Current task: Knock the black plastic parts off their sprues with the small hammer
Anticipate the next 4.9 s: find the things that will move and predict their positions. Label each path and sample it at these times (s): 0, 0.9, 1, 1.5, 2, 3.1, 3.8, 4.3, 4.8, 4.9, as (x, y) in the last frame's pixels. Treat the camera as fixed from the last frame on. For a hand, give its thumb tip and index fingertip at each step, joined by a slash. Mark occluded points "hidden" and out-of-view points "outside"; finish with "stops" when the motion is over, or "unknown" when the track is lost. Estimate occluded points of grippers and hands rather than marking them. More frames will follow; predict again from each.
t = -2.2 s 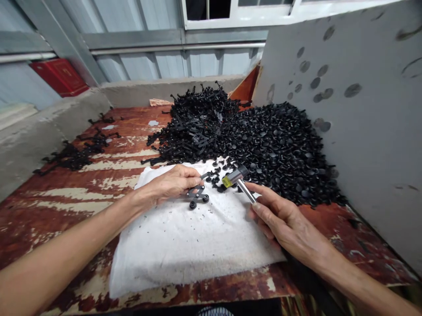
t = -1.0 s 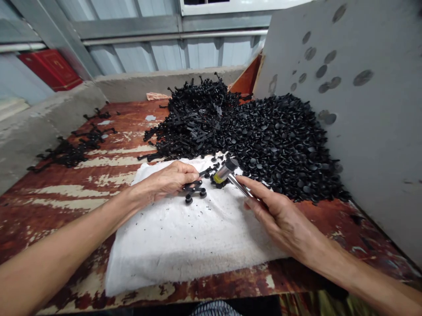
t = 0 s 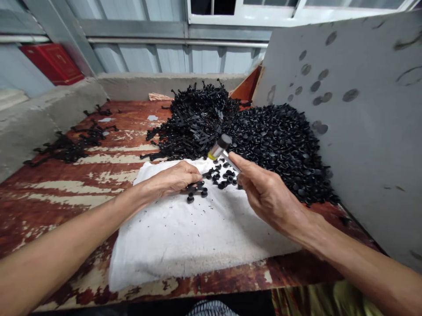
small hammer with yellow tip and black grip: (251, 182) (248, 204) (242, 211) (261, 209) (261, 208) (258, 208) (259, 208) (255, 188) (248, 186) (253, 180)
branched black plastic sprue: (194, 187) (206, 186) (200, 192) (205, 173) (205, 174) stops
left hand: (206, 181)/(195, 184) (206, 176)/(194, 191) (211, 179)/(205, 190) (209, 165)/(204, 174) (210, 166)/(205, 175) stops
right hand: (242, 179)/(225, 155) (226, 179)/(233, 185) (220, 187)/(225, 192) (245, 187)/(248, 200) (244, 188)/(247, 201) (243, 186)/(246, 202) (244, 187)/(248, 201) (246, 179)/(229, 158) (245, 178)/(226, 157) (246, 173)/(228, 151)

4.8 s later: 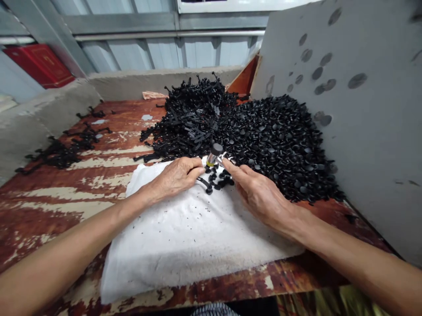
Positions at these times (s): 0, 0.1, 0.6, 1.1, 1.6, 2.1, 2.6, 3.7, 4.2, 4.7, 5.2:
small hammer with yellow tip and black grip: (245, 187) (251, 181) (253, 183) (251, 180) (253, 181) (245, 184) (247, 184) (231, 211) (233, 210) (251, 220) (254, 223)
branched black plastic sprue: hidden hidden hidden hidden hidden hidden hidden hidden (142, 148) (216, 194) (226, 206)
left hand: (204, 169)/(204, 179) (204, 169)/(204, 179) (204, 169)/(201, 179) (204, 168)/(200, 177) (203, 168)/(198, 176) (203, 168)/(201, 176) (205, 168)/(198, 178) (132, 151)/(137, 150) (146, 158)/(146, 153) (226, 199)/(214, 194) (210, 203)/(233, 205)
right hand: (242, 179)/(222, 157) (243, 174)/(223, 151) (242, 173)/(224, 150) (240, 172)/(224, 152) (242, 173)/(224, 149) (242, 177)/(221, 156) (243, 178)/(224, 158) (213, 197)/(220, 198) (218, 197)/(225, 205) (229, 191)/(232, 190) (232, 198)/(235, 196)

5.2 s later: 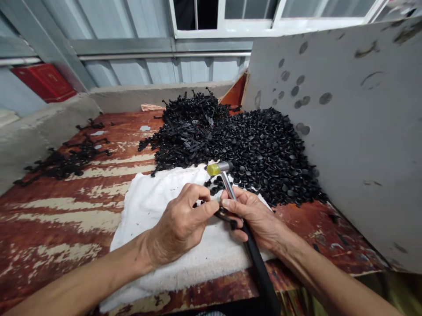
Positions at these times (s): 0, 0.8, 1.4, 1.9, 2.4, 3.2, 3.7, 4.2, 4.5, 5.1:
small hammer with yellow tip and black grip: (242, 223) (250, 214) (280, 198) (271, 196) (264, 195) (262, 206) stops
branched black plastic sprue: (218, 209) (213, 215) (284, 192) (266, 188) (253, 185) (243, 194) (241, 192) (242, 193) (242, 193) (246, 191)
handful of small black plastic parts: hidden hidden (243, 174) (220, 188) (170, 207) (175, 202) (189, 194) (176, 193) (178, 190) (185, 208)
left hand: (204, 207)/(223, 207) (232, 201)/(217, 217) (258, 178)/(260, 168) (225, 191)/(228, 193) (178, 206)/(179, 207) (194, 214)/(199, 185) (211, 211)/(216, 185) (176, 261)/(191, 220) (202, 256)/(216, 209) (248, 154)/(258, 146)
right hand: (222, 201)/(226, 200) (229, 194)/(234, 193) (274, 172)/(278, 170) unknown

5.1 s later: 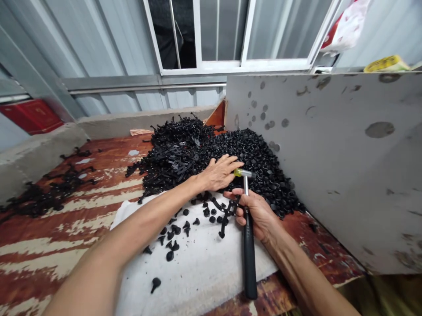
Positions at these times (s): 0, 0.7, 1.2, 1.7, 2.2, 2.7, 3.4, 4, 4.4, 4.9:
small hammer with yellow tip and black grip: (248, 222) (248, 223) (248, 222) (247, 222) (247, 222) (244, 223) (245, 222) (234, 239) (180, 270) (171, 279)
branched black plastic sprue: (231, 210) (230, 207) (230, 209) (229, 209) (229, 210) (229, 215) (231, 214) (218, 234) (138, 283) (134, 293)
handful of small black plastic parts: (173, 235) (176, 222) (168, 233) (171, 232) (166, 237) (136, 261) stops
left hand: (230, 173)/(239, 164) (184, 239)/(198, 225) (161, 250)/(175, 219) (167, 247)/(171, 211) (144, 285)/(155, 239) (141, 288)/(147, 240) (128, 278)/(147, 245) (104, 290)/(125, 263) (138, 272)/(165, 278) (145, 275)/(147, 288)
right hand: (237, 203)/(236, 190) (236, 203)/(236, 191) (236, 204)/(235, 193) (236, 205)/(234, 193) (237, 205)/(234, 194) (235, 210)/(231, 196) (235, 211)/(232, 195) (218, 222)/(221, 206) (152, 249)/(161, 241) (136, 257)/(148, 252)

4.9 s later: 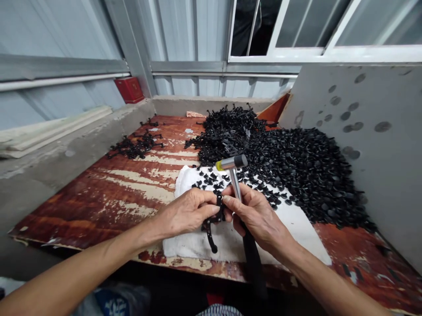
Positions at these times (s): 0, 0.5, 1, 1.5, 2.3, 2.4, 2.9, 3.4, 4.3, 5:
small hammer with yellow tip and black grip: (244, 218) (249, 235) (257, 247) (256, 249) (256, 252) (256, 252) (245, 245) (233, 239) (239, 234) (233, 229)
branched black plastic sprue: (213, 217) (189, 239) (185, 234) (184, 231) stops
left hand: (219, 210)/(218, 220) (200, 229)/(189, 239) (193, 224)/(181, 234) (191, 219)/(184, 230) (187, 219)/(185, 231) (188, 219)/(185, 231) (189, 218)/(188, 230) (188, 220)/(186, 231) stops
right hand: (220, 194)/(222, 196) (226, 219)/(229, 227) (236, 229)/(239, 239) (237, 232)/(239, 241) (237, 235)/(238, 245) (238, 235)/(237, 245) (232, 235)/(216, 211) (232, 245)/(208, 205) (234, 235)/(209, 206) unknown

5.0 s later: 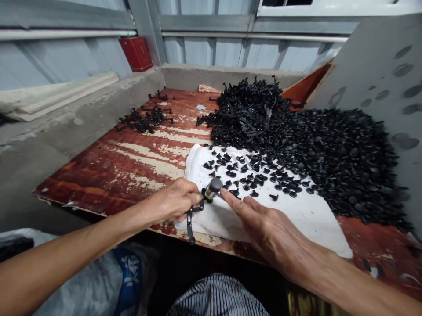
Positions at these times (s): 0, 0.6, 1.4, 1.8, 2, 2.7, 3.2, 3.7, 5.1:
small hammer with yellow tip and black grip: (250, 212) (244, 206) (253, 198) (243, 201) (235, 195) (265, 211) (267, 214) (264, 215) (254, 207)
branched black plastic sprue: (195, 208) (206, 220) (191, 198) (185, 197) (184, 195) (190, 188) stops
left hand: (199, 198)/(195, 207) (213, 207)/(207, 219) (200, 189)/(193, 191) (195, 188)/(186, 188) (197, 189)/(186, 186) (204, 184)/(194, 183) (203, 184)/(194, 183) (203, 184)/(194, 183) (199, 182)/(196, 181)

